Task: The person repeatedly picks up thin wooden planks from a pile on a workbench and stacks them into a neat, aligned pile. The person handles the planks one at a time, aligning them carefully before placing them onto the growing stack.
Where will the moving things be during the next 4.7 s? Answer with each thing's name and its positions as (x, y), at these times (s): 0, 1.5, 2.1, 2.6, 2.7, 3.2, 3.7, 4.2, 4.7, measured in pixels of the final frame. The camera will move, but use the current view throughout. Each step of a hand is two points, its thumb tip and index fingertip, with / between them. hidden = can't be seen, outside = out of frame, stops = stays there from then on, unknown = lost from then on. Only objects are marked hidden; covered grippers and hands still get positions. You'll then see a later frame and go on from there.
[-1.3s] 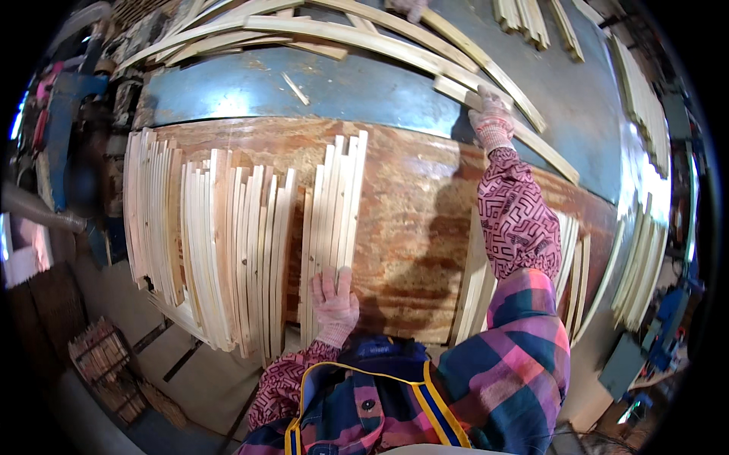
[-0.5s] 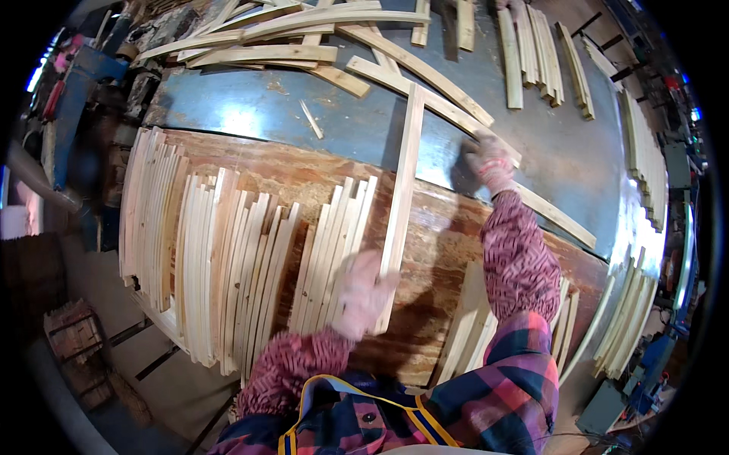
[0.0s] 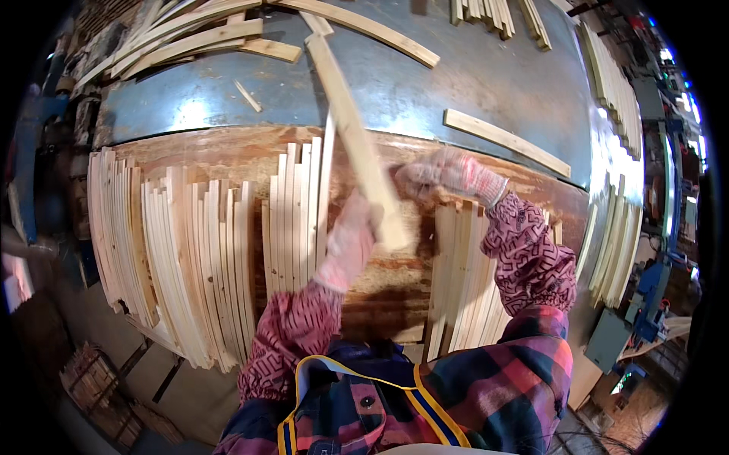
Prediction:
pale wooden plank: (355, 142) (323, 279) hidden hidden hidden hidden hidden hidden hidden
bundle of pale wooden planks: (294, 222) (283, 314) (336, 276) hidden outside (333, 375) (346, 327) (390, 344) (400, 344)
left hand: (360, 207)/(359, 192) (282, 298)/(264, 275) (319, 254)/(296, 218) (317, 286)/(225, 194) (353, 331)/(326, 230) (312, 340)/(301, 326) (308, 312)/(284, 288) (384, 335)/(356, 298) (369, 354)/(363, 325)
right hand: (414, 167)/(402, 150) (335, 291)/(343, 274) (338, 253)/(360, 234) (478, 417)/(624, 279) (435, 382)/(537, 281) (369, 349)/(381, 337) (361, 334)/(375, 318) (398, 353)/(422, 335) (368, 332)/(400, 315)

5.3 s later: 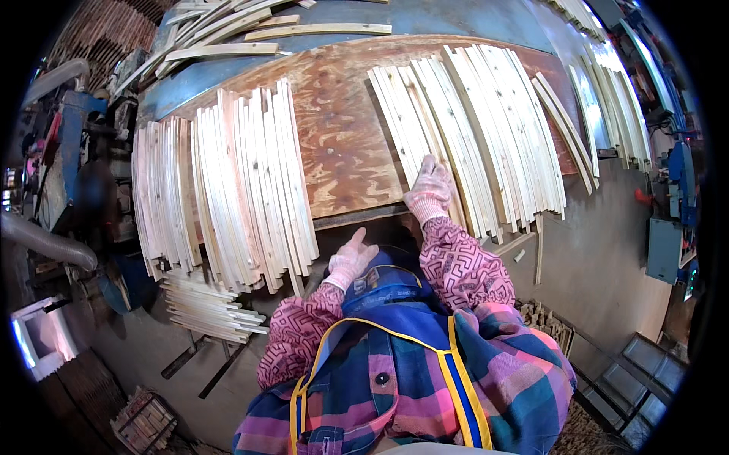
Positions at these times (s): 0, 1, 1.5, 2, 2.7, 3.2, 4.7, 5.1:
bundle of pale wooden planks: (419, 136) (440, 116) (416, 86) stops
pale wooden plank: hidden (233, 46) (219, 49) (237, 58) (308, 108) (280, 119) hidden hidden
long yellowish wooden plank: (319, 28) (319, 28) (319, 28) (303, 34) (337, 60) (299, 107) (330, 95) (330, 95)
tan wooden plank: hidden hidden hidden hidden hidden hidden (318, 6) (330, 23)
left hand: (376, 250)/(359, 230) (453, 141)/(429, 125) (377, 129)/(373, 119) (272, 70)/(281, 73) (343, 196)/(321, 179) (321, 176)/(301, 160) (316, 20)/(315, 18) (325, 39)/(325, 34)
right hand: (416, 195)/(432, 162) (463, 138)/(486, 111) (282, 63)/(280, 46) (346, 40)/(344, 27) (376, 97)/(378, 101) (326, 143)/(337, 123) (356, 31)/(354, 21) (363, 53)/(368, 42)

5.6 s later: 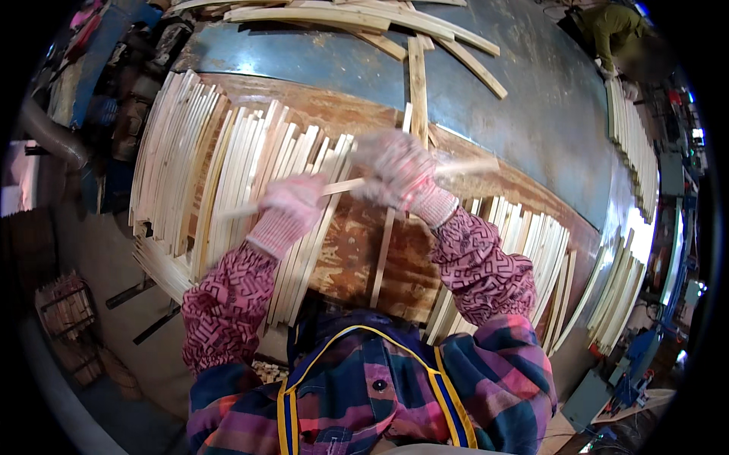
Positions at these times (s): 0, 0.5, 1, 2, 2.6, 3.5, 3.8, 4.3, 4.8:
long yellowish wooden plank: (390, 216) (390, 216) (390, 216) (390, 216) (381, 204) (415, 221) stops
tan wooden plank: (418, 97) (426, 113) (435, 150) (349, 193) hidden hidden hidden hidden hidden
thin wooden plank: hidden hidden hidden (482, 86) (354, 162) (342, 245) hidden hidden hidden
wide bundle of wooden planks: hidden hidden hidden hidden (307, 217) (303, 248) (322, 234) (321, 251) (341, 243)
left hand: (327, 200)/(322, 186) (331, 259)/(323, 238) (347, 248)/(343, 216) (335, 261)/(323, 230) (352, 230)/(343, 206) (255, 234)/(225, 203) (323, 280)/(289, 237) (261, 310)/(252, 308) (295, 305)/(286, 285)
right hand: (379, 177)/(371, 152) (418, 183)/(432, 174) (448, 199)/(435, 195) (490, 114)/(496, 106) (372, 231)/(397, 206) (332, 241)/(354, 221) (347, 252)/(361, 246) (345, 253)/(360, 243) (382, 248)/(396, 227)

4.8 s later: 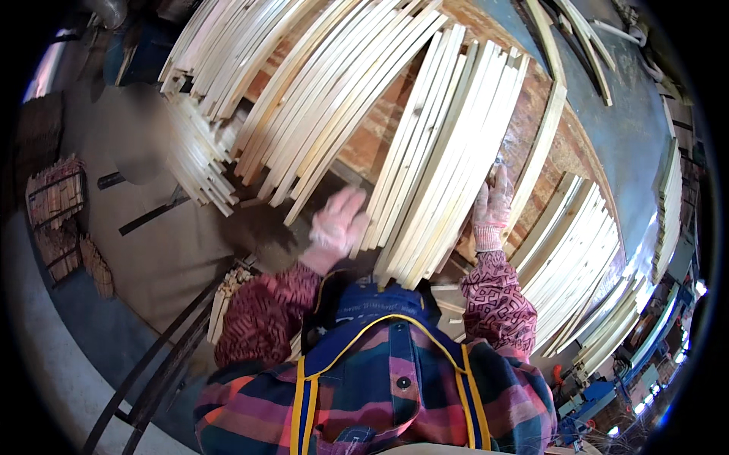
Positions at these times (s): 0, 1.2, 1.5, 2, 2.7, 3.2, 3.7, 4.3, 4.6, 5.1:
long yellowish wooden plank: (539, 154) (539, 154) (539, 154) (539, 154) (450, 69) (431, 70) (437, 56) stops
wide bundle of wooden planks: (444, 162) (335, 84) (326, 83) (314, 81) (335, 75) stops
pale wooden plank: hidden (533, 15) (533, 15) (533, 15) (559, 32) (570, 75) (520, 37) (510, 45) (438, 43) (269, 66)
pale wooden plank: hidden hidden hidden hidden hidden (551, 14) (551, 14) (549, 76) (540, 120) (510, 133)
left hand: (367, 219)/(362, 192) (292, 75)/(281, 56) (291, 79)/(286, 67) (276, 67)/(272, 66) (448, 126)/(444, 117) (423, 147)/(413, 111) (471, 67)/(496, 82) (495, 79)/(487, 92) (386, 120)/(380, 98) (242, 134)/(236, 121)
right hand: (485, 182)/(503, 166) (347, 95)/(397, 81) (346, 101)/(398, 88) (393, 113)/(427, 92) (513, 63)/(539, 62) (518, 134)/(506, 121) (528, 50)/(539, 53) (519, 141)/(545, 128) (493, 165)/(529, 163) (478, 180)/(480, 163)

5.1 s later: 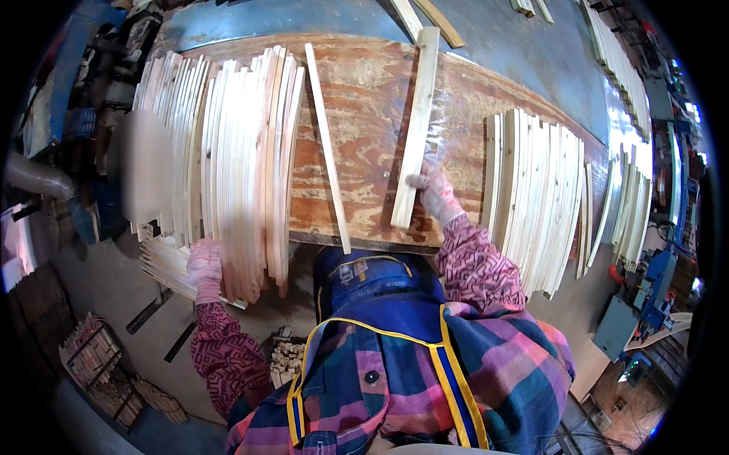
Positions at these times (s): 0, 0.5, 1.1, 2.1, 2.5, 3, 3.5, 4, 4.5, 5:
long yellowish wooden plank: (327, 148) (327, 121) (334, 131) stops
pale wooden plank: (416, 127) (337, 116) (346, 132) stops
pale wooden plank: (404, 17) (404, 17) (390, 66) (169, 309) (190, 286) hidden hidden hidden hidden hidden
dark yellowish wooden plank: (439, 20) (439, 20) (439, 20) (428, 114) (437, 107) (449, 99) (559, 144) (596, 196) stops
tan wooden plank: hidden hidden hidden hidden hidden hidden (340, 12) (340, 12) (334, 26) (332, 85)
long pale wooden plank: hidden hidden hidden hidden hidden hidden hidden hidden (405, 4) (474, 25)
left hand: (218, 241)/(210, 232) (366, 191)/(334, 159) (416, 97)/(387, 75) (206, 324)/(196, 324) (207, 301)/(208, 304) (184, 299)/(182, 297) (129, 235)/(110, 241) (375, 154)/(366, 131) (363, 86)/(363, 78) (369, 101)/(354, 90)
right hand: (413, 182)/(410, 166) (403, 99)/(404, 90) (410, 103)/(407, 97) (417, 197)/(435, 185) (426, 181)/(435, 177) (415, 186)/(428, 179) (531, 227)/(547, 226) (492, 91)/(503, 75) (383, 52)/(380, 39) (484, 41)/(485, 34)

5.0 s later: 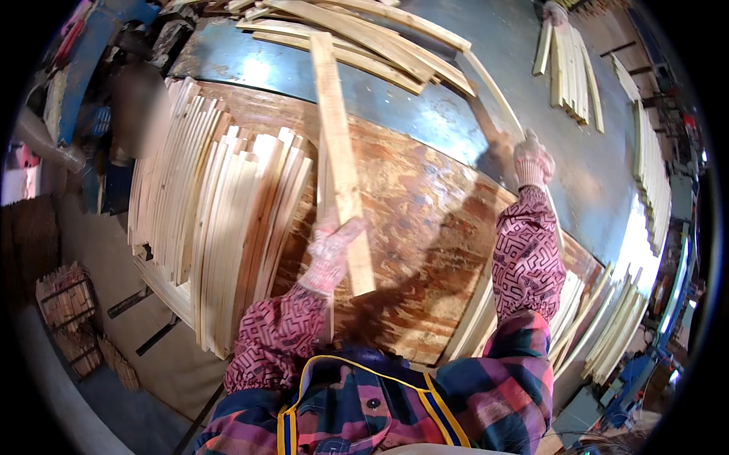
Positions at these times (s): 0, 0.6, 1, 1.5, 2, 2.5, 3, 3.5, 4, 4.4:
long yellowish wooden plank: (322, 210) (322, 210) (322, 210) (331, 222) (320, 211) (322, 236) stops
pale wooden plank: (336, 238) (336, 238) (336, 238) (339, 225) (328, 211) (329, 236) stops
tan wooden plank: (341, 163) (290, 244) (297, 219) (301, 225) stops
long pale wooden plank: (515, 125) (451, 159) (427, 164) (426, 129) (336, 210) (336, 238) stops
tan wooden plank: hidden hidden hidden hidden hidden (361, 126) (363, 173) (241, 230) (201, 232) hidden
pale wooden plank: hidden hidden hidden hidden hidden hidden (410, 112) (399, 211) (380, 238) (334, 246)
left hand: (364, 221)/(355, 194) (278, 326)/(265, 309) (295, 303)/(277, 294) (346, 273)/(330, 240) (339, 287)/(325, 260) (347, 144)/(371, 146) (362, 181)/(365, 166) (239, 299)/(224, 270) (200, 277)/(193, 261) (335, 293)/(315, 260)
right hand: (520, 147)/(524, 136) (440, 174)/(451, 147) (473, 227)/(496, 194) (493, 192)/(501, 164) (388, 166)/(395, 156) (404, 145)/(397, 129) (448, 168)/(459, 155) (388, 288)/(419, 267) (379, 275)/(375, 270) (344, 301)/(345, 284)

